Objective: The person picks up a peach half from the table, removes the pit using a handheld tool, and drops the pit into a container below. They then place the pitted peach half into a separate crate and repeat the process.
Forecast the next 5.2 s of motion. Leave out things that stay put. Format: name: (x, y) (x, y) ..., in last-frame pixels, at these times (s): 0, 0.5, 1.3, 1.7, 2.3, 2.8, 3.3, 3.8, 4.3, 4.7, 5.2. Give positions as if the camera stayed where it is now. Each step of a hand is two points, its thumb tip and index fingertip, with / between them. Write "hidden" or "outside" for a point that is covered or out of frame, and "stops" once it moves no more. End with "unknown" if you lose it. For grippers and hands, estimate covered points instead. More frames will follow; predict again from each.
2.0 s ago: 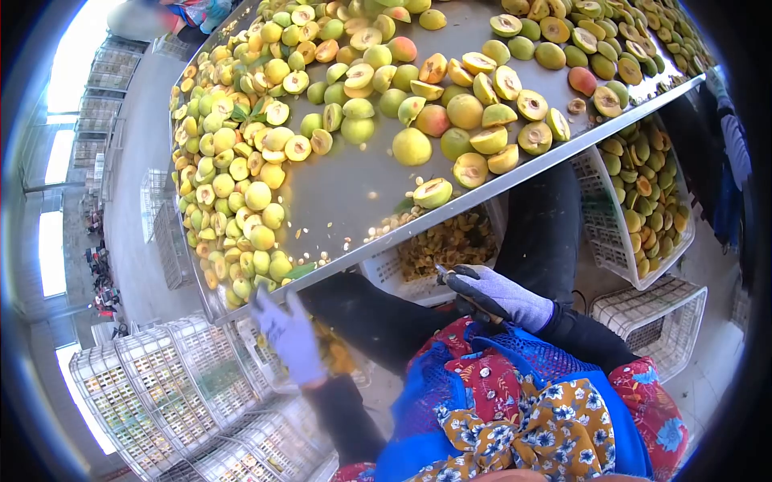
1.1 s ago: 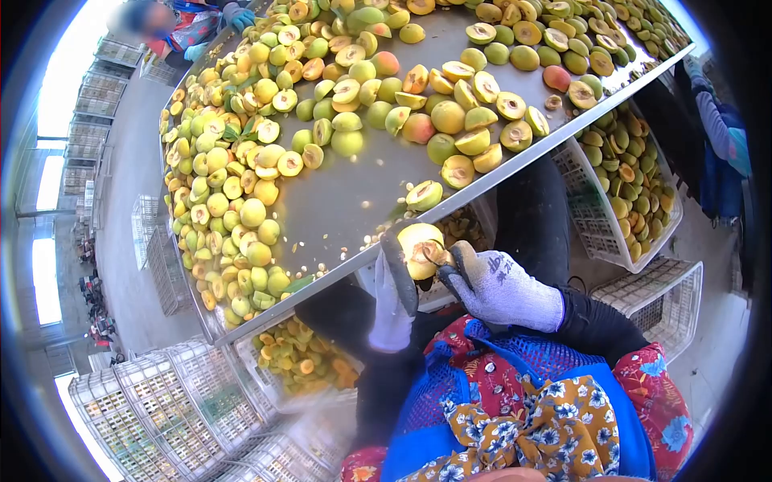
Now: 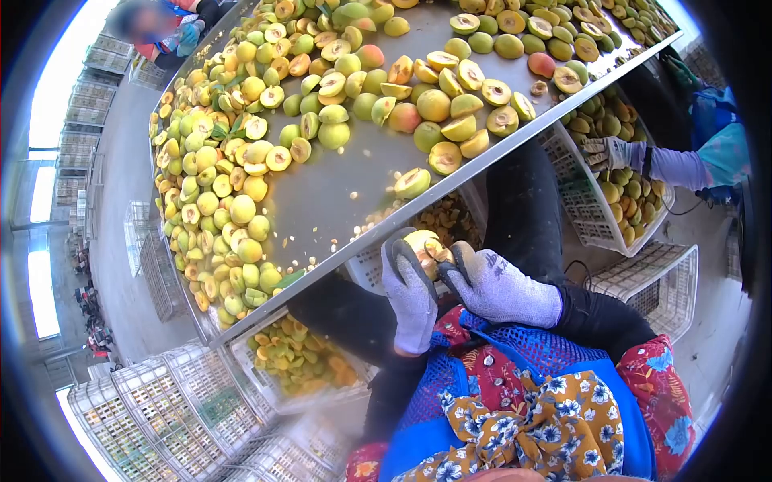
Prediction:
wooden-handled pitting tool: (446, 257) (450, 287) (476, 305) (442, 313) (534, 62) (422, 97) (368, 6) (347, 87) (371, 158) (420, 273) (442, 313)
large yellow peach half: (422, 249) (420, 258) (455, 279) (397, 288) hidden hidden hidden hidden hidden hidden hidden
orange-fleshed peach half: hidden hidden hidden hidden hidden hidden hidden hidden (292, 194) (402, 296) (420, 312)
heap of peach halves: (398, 94) (398, 94) (398, 94) (398, 94) (398, 94) (361, 167) (356, 145) (357, 172) (362, 150) stops
left hand: (399, 246)/(406, 233) (403, 262)/(400, 243) (441, 284)/(447, 258) (371, 285)/(380, 272) (216, 270)/(206, 261) (279, 192)/(281, 173) (268, 84)/(244, 81) (300, 137)/(291, 113) (308, 219)/(286, 196) (380, 289)/(391, 268) (389, 306)/(419, 292)
right hand: (449, 278)/(454, 268) (440, 283)/(446, 305) (469, 283)/(461, 307) (443, 301)/(449, 327) (527, 73)/(533, 74) (417, 112)/(417, 94) (358, 14)/(364, 12) (348, 99)/(350, 92) (364, 185)/(366, 165) (411, 301)/(414, 277) (443, 328)/(455, 313)

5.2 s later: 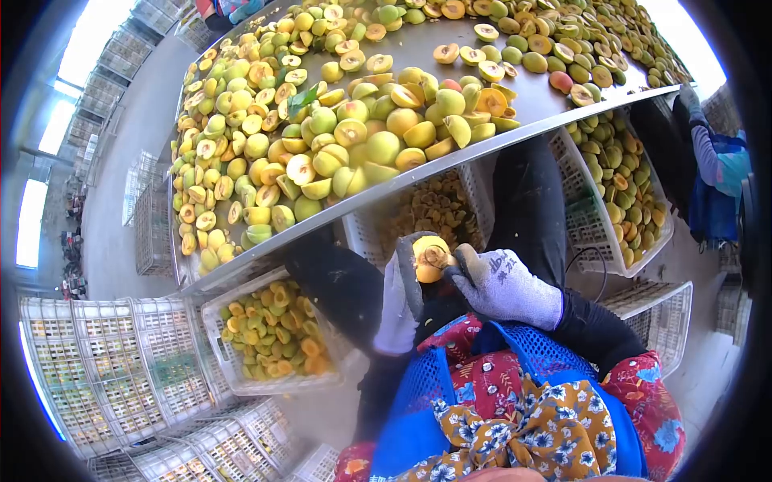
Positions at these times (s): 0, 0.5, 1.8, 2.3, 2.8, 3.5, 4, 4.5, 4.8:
wooden-handled pitting tool: (452, 261) (465, 281) (465, 256) (460, 248) (460, 245) (476, 233) (466, 252) (481, 265) (483, 269)
yellow peach half: (300, 169) (300, 169) (298, 165) (357, 196) (405, 228) (438, 228) (447, 240) (455, 241) (460, 238)
left hand: (400, 241)/(430, 239) (421, 248)/(434, 236) (316, 183)/(304, 185) (361, 195)/(348, 180) (411, 232)/(393, 211) (442, 236)/(427, 212) (426, 234)/(440, 228) (437, 235)/(435, 226) (447, 239)/(448, 231)
right hand: (453, 277)/(465, 264) (464, 259)/(459, 293) (462, 235)/(459, 267) (460, 258)/(461, 254) (462, 262)/(469, 249) (467, 252)/(474, 236) (469, 270)/(480, 256) (474, 253)/(476, 283) (476, 251)/(478, 279)

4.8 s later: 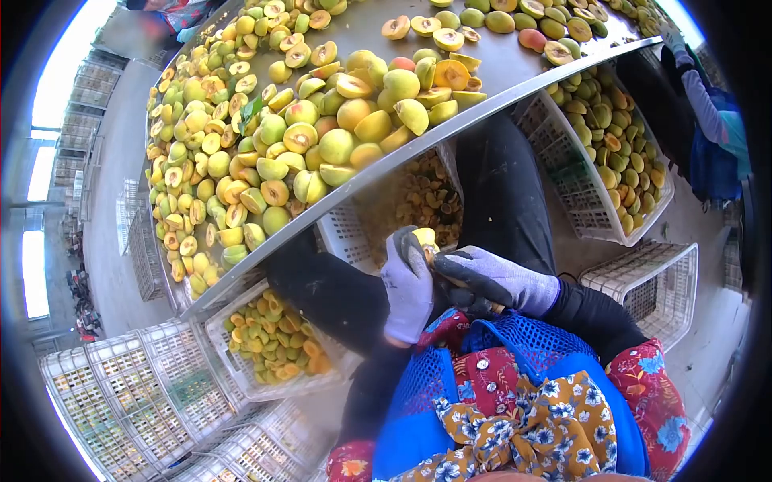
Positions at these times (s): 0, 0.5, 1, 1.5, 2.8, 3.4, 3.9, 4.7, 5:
wooden-handled pitting tool: (450, 276) (460, 274) (464, 272) (450, 277) (406, 238) (411, 252) (419, 253) (427, 258) (447, 272)
yellow peach half: (423, 242) (431, 246) (441, 245) (430, 247) hidden hidden hidden hidden hidden
pale yellow peach half: hidden hidden hidden hidden (358, 225) (385, 243) (401, 242) (410, 244) (423, 247)
left hand: (410, 243)/(412, 232) (421, 243)/(425, 235) (424, 237)/(441, 230) (408, 240)/(429, 230) (311, 229)/(334, 200) (367, 252)/(372, 217) (371, 228)/(397, 220) (381, 232)/(403, 225) (413, 237)/(426, 231)
right hand: (440, 258)/(447, 287) (452, 257)/(457, 285) (455, 253)/(467, 280) (449, 257)/(449, 289) (410, 259)/(416, 242) (407, 267)/(409, 265) (418, 274)/(431, 256) (420, 272)/(430, 263) (438, 250)/(448, 282)

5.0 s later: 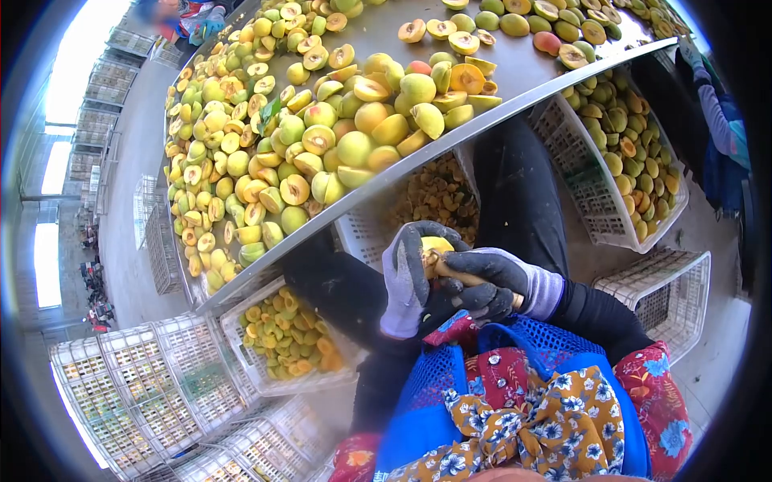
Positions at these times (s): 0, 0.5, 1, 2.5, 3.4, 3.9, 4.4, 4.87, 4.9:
wooden-handled pitting tool: (458, 275) (455, 275) (465, 299) (437, 231) (422, 254) (445, 260) (460, 263) (458, 247) (458, 248)
pale yellow peach half: (435, 249) (441, 245) (445, 274) hidden hidden hidden hidden hidden hidden
yellow-green peach half: (321, 187) (321, 187) (321, 187) (390, 209) (405, 247) (427, 246) (436, 249) (433, 236) (433, 232)
left hand: (426, 240)/(440, 235) (422, 224)/(448, 233) (422, 262)/(452, 257) (408, 215)/(387, 183) (370, 226)/(402, 223) (412, 240)/(408, 234) (434, 236)/(425, 237) (423, 231)/(416, 214) (424, 233)/(413, 210)
right hand: (451, 253)/(459, 285) (451, 253)/(447, 281) (455, 277)/(463, 305) (435, 210)/(424, 245) (423, 274)/(437, 256) (433, 265)/(437, 283) (449, 268)/(445, 296) (448, 273)/(452, 261) (449, 273)/(453, 258)

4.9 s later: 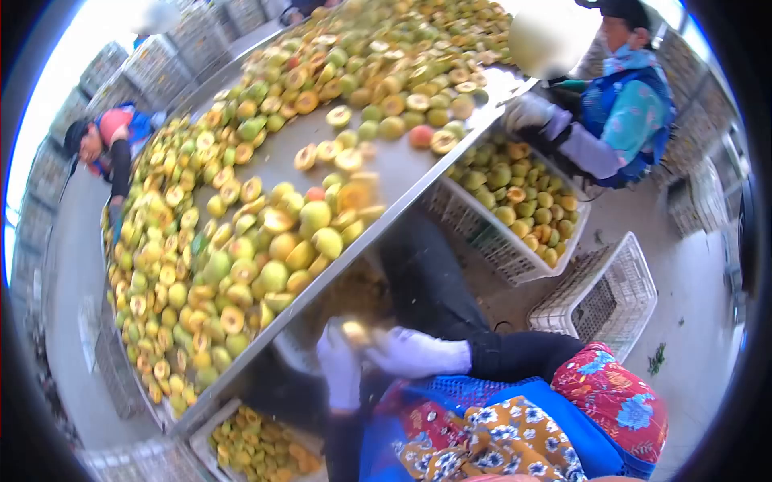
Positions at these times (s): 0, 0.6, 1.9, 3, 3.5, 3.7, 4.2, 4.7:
wooden-handled pitting tool: (375, 340) (360, 351) (375, 352) (366, 356) (363, 357) (362, 363) (379, 366) (349, 360)
yellow-green peach half: (355, 331) (328, 353) (356, 345) (336, 356) (335, 358) (337, 354) (345, 351) (319, 350)
left hand: (347, 335)/(333, 318) (303, 346)/(329, 336) (342, 334)/(359, 337) (329, 343)/(340, 335) (325, 351)/(333, 335) (326, 358)/(334, 339) (334, 343)/(357, 336) (302, 339)/(326, 329)
right hand: (374, 361)/(374, 349) (363, 366)/(373, 351) (367, 363)/(365, 375) (367, 368)/(377, 354) (365, 373)/(376, 359) (360, 373)/(369, 374) (363, 347)/(371, 374) (348, 364)/(357, 374)

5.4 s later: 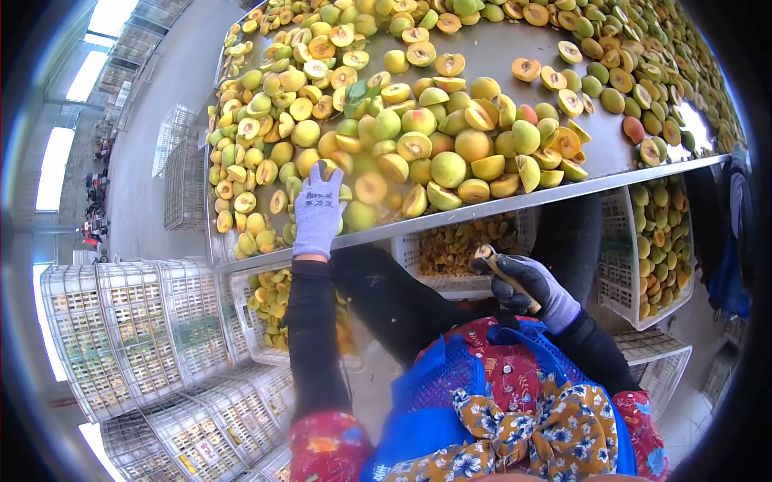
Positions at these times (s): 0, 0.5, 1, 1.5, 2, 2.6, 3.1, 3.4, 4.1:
wooden-handled pitting tool: (504, 274) (508, 280) (499, 277) (466, 270) (487, 268) (469, 269) (458, 264) (468, 273) (501, 297)
small pale peach half: (326, 172) (301, 205) (332, 223) stops
yellow peach half: hidden hidden (292, 199) (440, 250) hidden hidden hidden hidden hidden
yellow peach half: hidden hidden hidden (263, 209) (272, 206) (280, 204) (438, 250) (461, 258) (498, 267)
left hand: (343, 202)/(338, 172) (308, 200)/(278, 190) (311, 201)/(288, 195) (405, 243)/(425, 220) (277, 223)/(257, 218) (283, 202)/(271, 196) (406, 230)/(439, 230) (429, 235)/(454, 242) (472, 242)/(489, 252)
right hand: (502, 257)/(483, 258) (501, 257)/(488, 278) (489, 262)/(484, 274) (468, 290)/(480, 273) (489, 277)/(496, 268) (471, 281)/(478, 270) (461, 285)/(473, 267) (470, 296)/(484, 278) (500, 278)/(490, 309)

